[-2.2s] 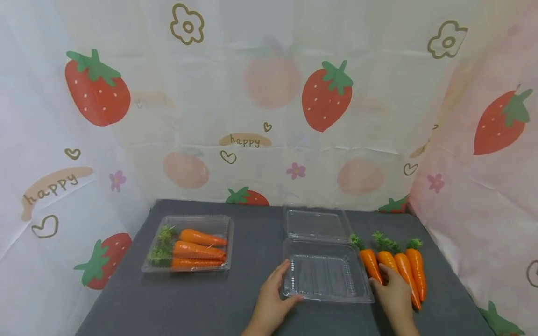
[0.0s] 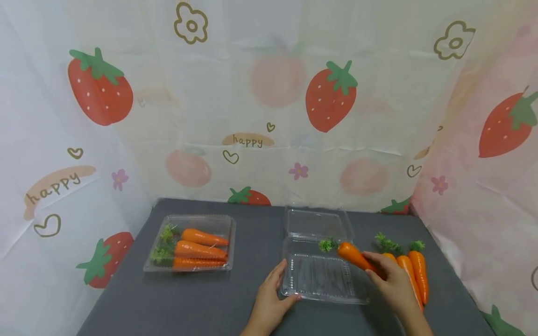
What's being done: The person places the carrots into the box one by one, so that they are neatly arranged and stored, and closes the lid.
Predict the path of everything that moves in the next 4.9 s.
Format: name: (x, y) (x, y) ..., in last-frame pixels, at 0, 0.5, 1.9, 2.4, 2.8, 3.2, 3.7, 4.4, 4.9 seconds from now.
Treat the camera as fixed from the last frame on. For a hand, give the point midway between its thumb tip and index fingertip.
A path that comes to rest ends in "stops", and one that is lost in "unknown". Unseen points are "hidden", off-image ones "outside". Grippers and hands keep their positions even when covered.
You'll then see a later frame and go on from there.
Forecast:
orange carrot with green top: (356, 259) (341, 265) (320, 280) (317, 284) stops
orange carrot with green top: (391, 260) (391, 260) (391, 260) (391, 260) (391, 260) (391, 260) (391, 260) (391, 260) (395, 270)
right hand: (353, 254) (340, 261) (320, 273) (317, 276) (316, 278) (317, 275) (329, 266) (358, 255) (376, 254)

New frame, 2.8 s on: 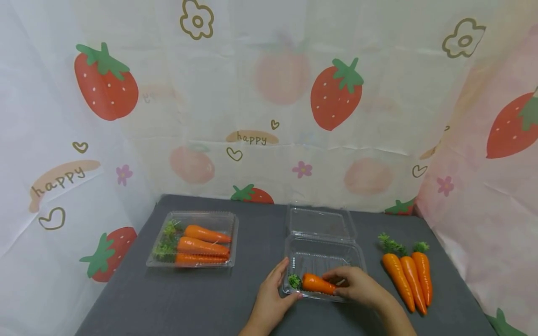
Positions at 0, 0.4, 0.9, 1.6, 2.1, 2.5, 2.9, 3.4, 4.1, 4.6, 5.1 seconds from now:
orange carrot with green top: (396, 273) (396, 273) (396, 273) (396, 273) (400, 270) (400, 269) (397, 270) (391, 269) (389, 269) (391, 266) (392, 263)
right hand: (318, 277) (319, 274) (331, 265) (361, 255) (379, 255) (383, 257) (381, 259) (378, 260) (378, 261) (380, 258) (379, 256)

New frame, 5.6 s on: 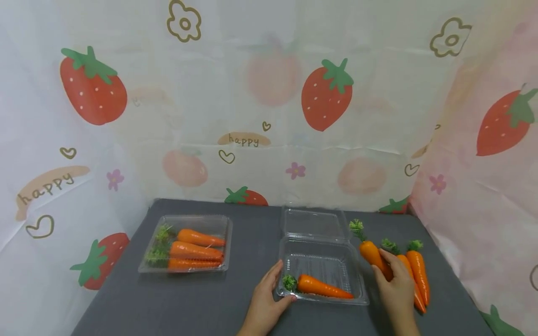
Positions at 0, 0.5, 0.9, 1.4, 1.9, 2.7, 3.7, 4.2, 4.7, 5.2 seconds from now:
orange carrot with green top: (375, 259) (354, 256) (342, 258) (326, 259) (319, 265) (315, 272) stops
right hand: (366, 251) (345, 248) (333, 251) (318, 252) (310, 257) (306, 264) (309, 256) (326, 251) (353, 246) (369, 250)

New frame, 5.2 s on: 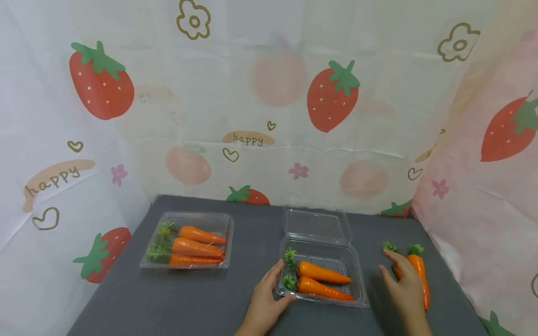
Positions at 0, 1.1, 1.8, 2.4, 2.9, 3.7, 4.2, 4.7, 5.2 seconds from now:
orange carrot with green top: (402, 272) (406, 274) (403, 273) (399, 272) (397, 271) (382, 258) (364, 253) (342, 253) (329, 252)
right hand: (370, 252) (392, 262) (393, 264) (389, 266) (388, 265) (372, 251) (354, 246) (333, 246) (320, 245)

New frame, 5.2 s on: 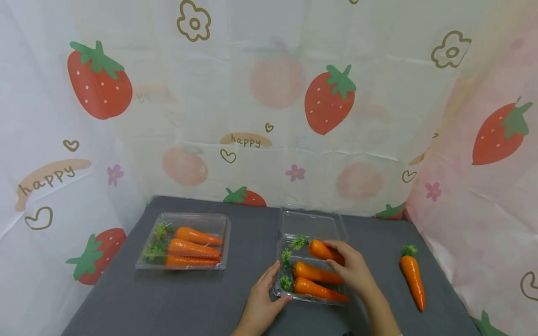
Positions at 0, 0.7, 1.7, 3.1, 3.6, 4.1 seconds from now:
orange carrot with green top: (326, 252) (318, 253) (314, 257) stops
right hand: (316, 246) (310, 247) (304, 250) (306, 252) (308, 252) (318, 253)

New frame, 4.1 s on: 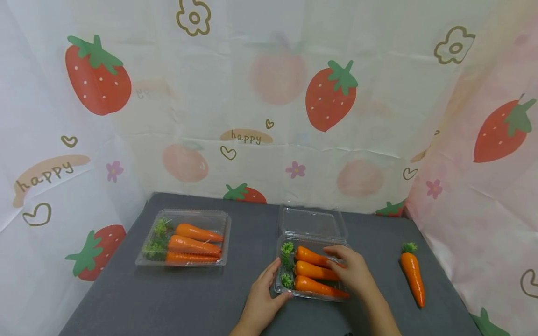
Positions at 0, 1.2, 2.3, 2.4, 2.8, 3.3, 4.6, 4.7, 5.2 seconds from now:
orange carrot with green top: (413, 274) (413, 274) (412, 270) (412, 270) (412, 270) (412, 271) (414, 268) (413, 267) (411, 263)
right hand: (318, 250) (356, 251) (395, 258) (397, 259) (404, 264) (403, 268) (407, 268) (406, 267) (403, 263)

